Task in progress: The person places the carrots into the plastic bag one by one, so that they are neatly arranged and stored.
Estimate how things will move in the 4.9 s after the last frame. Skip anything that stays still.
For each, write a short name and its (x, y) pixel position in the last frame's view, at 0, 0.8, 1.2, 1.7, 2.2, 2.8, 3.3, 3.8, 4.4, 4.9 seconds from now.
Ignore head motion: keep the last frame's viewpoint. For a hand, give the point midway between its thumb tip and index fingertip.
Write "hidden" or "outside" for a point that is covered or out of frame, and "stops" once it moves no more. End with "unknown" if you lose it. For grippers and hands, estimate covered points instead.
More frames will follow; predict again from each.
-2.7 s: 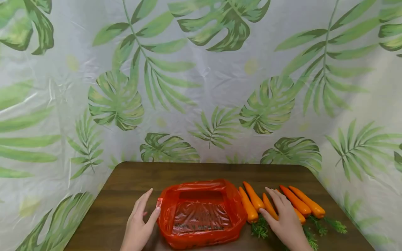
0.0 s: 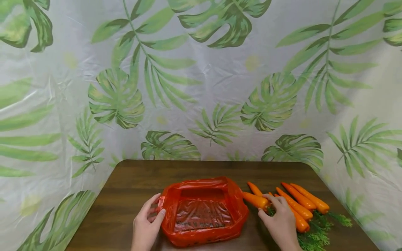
orange carrot with green top: (255, 200) (258, 195) (260, 193) (259, 191) (257, 187) (243, 181) (225, 182) (211, 187) (205, 193) (203, 197)
right hand: (261, 201) (266, 197) (267, 196) (267, 194) (264, 191) (251, 185) (234, 184) (220, 187) (214, 191) (211, 194)

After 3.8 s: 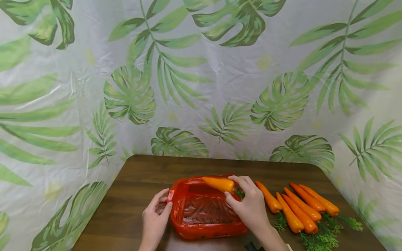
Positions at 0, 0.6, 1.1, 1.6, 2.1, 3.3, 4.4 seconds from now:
orange carrot with green top: (220, 184) (213, 189) (211, 193) (209, 197) (206, 202) (203, 210) (204, 211)
right hand: (229, 184) (222, 188) (219, 190) (217, 193) (215, 198) (216, 207) (221, 201)

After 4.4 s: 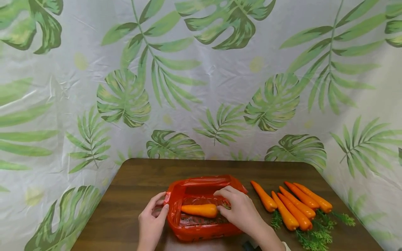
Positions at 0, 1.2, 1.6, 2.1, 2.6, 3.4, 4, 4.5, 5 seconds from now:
orange carrot with green top: (265, 198) (265, 198) (265, 198) (263, 196) (262, 196) (259, 198) stops
right hand: (217, 201) (258, 192) (261, 192) (265, 197) (264, 199) (261, 203) (260, 203) (258, 204) (260, 200)

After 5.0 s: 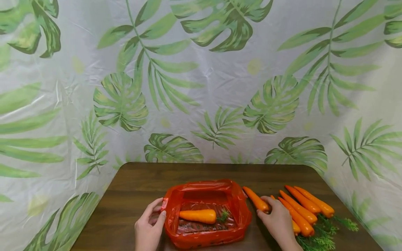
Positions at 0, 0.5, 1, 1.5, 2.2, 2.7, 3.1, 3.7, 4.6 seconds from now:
orange carrot with green top: (256, 200) (258, 199) (260, 197) (263, 194) (260, 186) (257, 180) (252, 178) (235, 180) (216, 191)
right hand: (261, 204) (263, 198) (265, 196) (268, 193) (265, 186) (264, 181) (258, 178) (242, 181) (222, 191)

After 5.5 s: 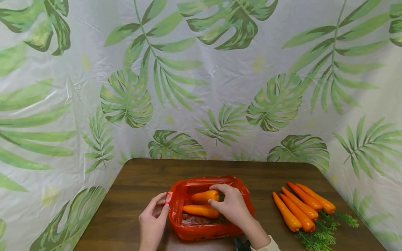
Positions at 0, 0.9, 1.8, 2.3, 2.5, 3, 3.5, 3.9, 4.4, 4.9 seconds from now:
right hand: (211, 194) (211, 195) (213, 195) (213, 193) (216, 192) (228, 191) (239, 191) (250, 193) (261, 196) (269, 200)

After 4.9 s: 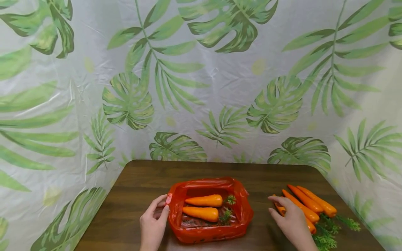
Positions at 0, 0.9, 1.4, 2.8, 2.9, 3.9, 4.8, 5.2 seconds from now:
slender orange carrot: (280, 207) (283, 211) (277, 212) (274, 211) (274, 210) (272, 205) (265, 191) (254, 189)
right hand: (269, 202) (281, 208) (278, 213) (277, 210) (277, 209) (274, 204) (269, 192) (257, 190)

